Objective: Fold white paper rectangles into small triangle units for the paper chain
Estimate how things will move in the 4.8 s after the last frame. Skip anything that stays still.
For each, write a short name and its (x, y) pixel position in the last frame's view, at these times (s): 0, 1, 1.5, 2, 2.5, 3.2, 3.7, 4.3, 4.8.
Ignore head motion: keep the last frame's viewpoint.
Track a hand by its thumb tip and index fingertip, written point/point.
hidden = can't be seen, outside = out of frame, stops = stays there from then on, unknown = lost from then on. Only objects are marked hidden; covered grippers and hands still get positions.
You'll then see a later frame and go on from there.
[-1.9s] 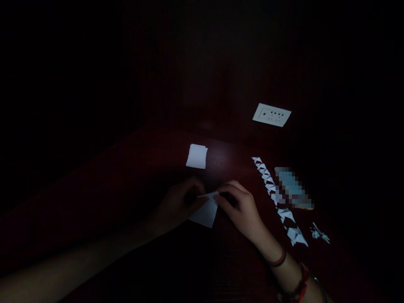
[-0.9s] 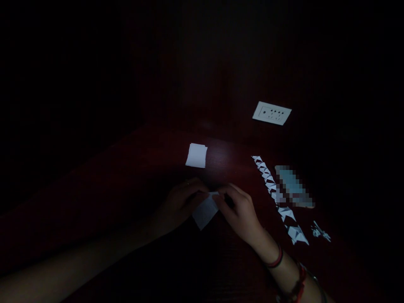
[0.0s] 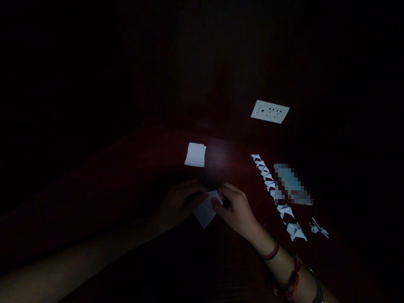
white paper sheet: (206, 209) (203, 213) (202, 218) (202, 215) (200, 211) (201, 215) (203, 216) (203, 208) (205, 210)
left hand: (205, 194)/(208, 197) (206, 196)/(207, 200) (205, 200)/(206, 204) (206, 201)/(206, 203) (201, 196)/(203, 199) (206, 200)/(206, 202) (207, 200)/(206, 205) (206, 198)/(208, 200) (207, 200)/(209, 202)
right hand: (215, 200)/(218, 206) (222, 195)/(219, 198) (224, 195)/(221, 197) (217, 201)/(214, 202) (216, 199)/(211, 197) (214, 199)/(210, 201) (223, 199)/(219, 202) (217, 199)/(214, 201) (217, 198)/(214, 200)

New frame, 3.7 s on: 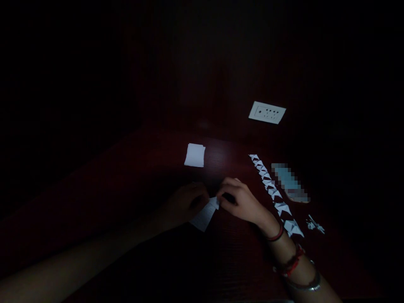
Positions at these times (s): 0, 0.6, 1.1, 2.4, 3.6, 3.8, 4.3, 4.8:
white paper sheet: (204, 214) (204, 207) (206, 209) (206, 211) (207, 211) (207, 210) (210, 206) (215, 200)
left hand: (207, 199)/(207, 203) (206, 196)/(208, 198) (207, 199)/(209, 200) (202, 208)/(210, 204) (198, 207)/(209, 203) (196, 205)/(208, 203) (195, 205)/(209, 200) (200, 212)/(209, 209)
right hand: (223, 198)/(220, 200) (217, 198)/(214, 199) (218, 196)/(214, 198) (217, 203)/(212, 203) (227, 209)/(222, 213) (227, 209)/(222, 214) (216, 208)/(214, 198) (224, 191)/(222, 189)

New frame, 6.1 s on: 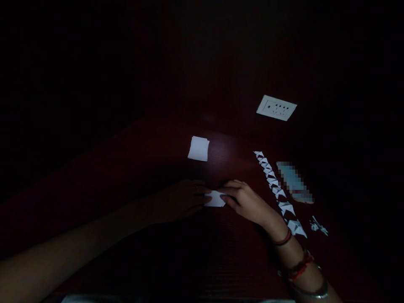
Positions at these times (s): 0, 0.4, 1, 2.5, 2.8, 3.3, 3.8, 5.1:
white paper sheet: (215, 199) (216, 199) (213, 196) (216, 182) (215, 181) (218, 178) (218, 182) (220, 186)
left hand: (200, 207)/(210, 201) (200, 207)/(212, 202) (197, 206)/(211, 201) (201, 192)/(212, 189) (200, 191)/(212, 189) (209, 187)/(220, 186) (204, 191)/(216, 187) (205, 189)/(218, 187)
right hand: (224, 198)/(216, 194) (234, 194)/(228, 196) (228, 196)/(220, 186) (230, 184)/(233, 169) (228, 185)/(231, 170) (224, 177)/(226, 167) (226, 183)/(221, 168) (224, 184)/(220, 171)

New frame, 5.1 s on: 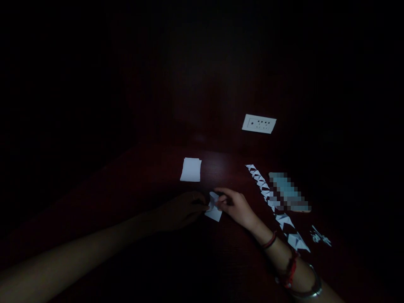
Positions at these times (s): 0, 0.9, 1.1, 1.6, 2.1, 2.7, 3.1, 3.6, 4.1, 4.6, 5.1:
white paper sheet: (214, 207) (213, 210) (213, 212) (215, 209) (214, 208) (213, 212) (215, 212) (212, 198) (213, 194) (214, 196) (209, 195)
left hand: (199, 212)/(211, 208) (200, 213)/(210, 210) (200, 212)/(210, 209) (209, 214)/(210, 208) (210, 206)/(210, 207) (205, 206)/(211, 202) (206, 210)/(214, 204) (209, 201)/(209, 200) (205, 202)/(208, 202) stops
right hand: (217, 204)/(213, 190) (217, 205)/(211, 197) (217, 207)/(211, 201) (217, 203)/(212, 197) (216, 202)/(212, 195) (220, 204)/(215, 208) (217, 207)/(215, 202) (219, 204)/(213, 200) (220, 203)/(215, 197) (220, 202)/(210, 200) (217, 200)/(212, 202)

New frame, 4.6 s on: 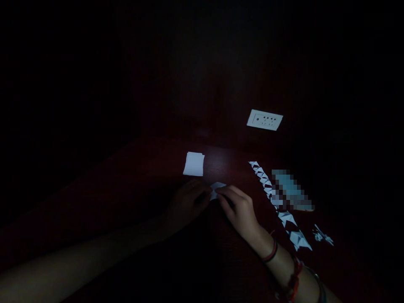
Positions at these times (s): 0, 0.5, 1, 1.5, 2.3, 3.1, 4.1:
white paper sheet: (217, 190) (211, 190) (214, 189) (213, 197) (215, 204) stops
left hand: (209, 194)/(212, 194) (208, 195)/(212, 195) (208, 197)/(213, 195) (209, 194)/(213, 194) (212, 197)/(214, 192) (212, 197)/(214, 199) (213, 202)/(212, 201)

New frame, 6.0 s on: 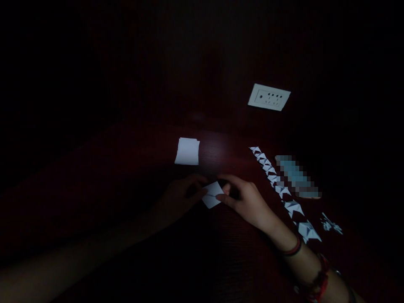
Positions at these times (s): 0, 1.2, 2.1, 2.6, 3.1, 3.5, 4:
white paper sheet: (212, 194) (213, 202) stops
left hand: (207, 190)/(209, 183) (202, 203)/(214, 201) (203, 202)/(213, 200) (204, 204)/(213, 198) (203, 207)/(215, 200) (202, 205)/(215, 203) (202, 207)/(214, 204)
right hand: (219, 197)/(216, 178) (223, 202)/(215, 207) (223, 201)/(216, 206) (224, 199)/(217, 200) (224, 203)/(217, 207) (224, 203)/(218, 206) (221, 212)/(215, 204)

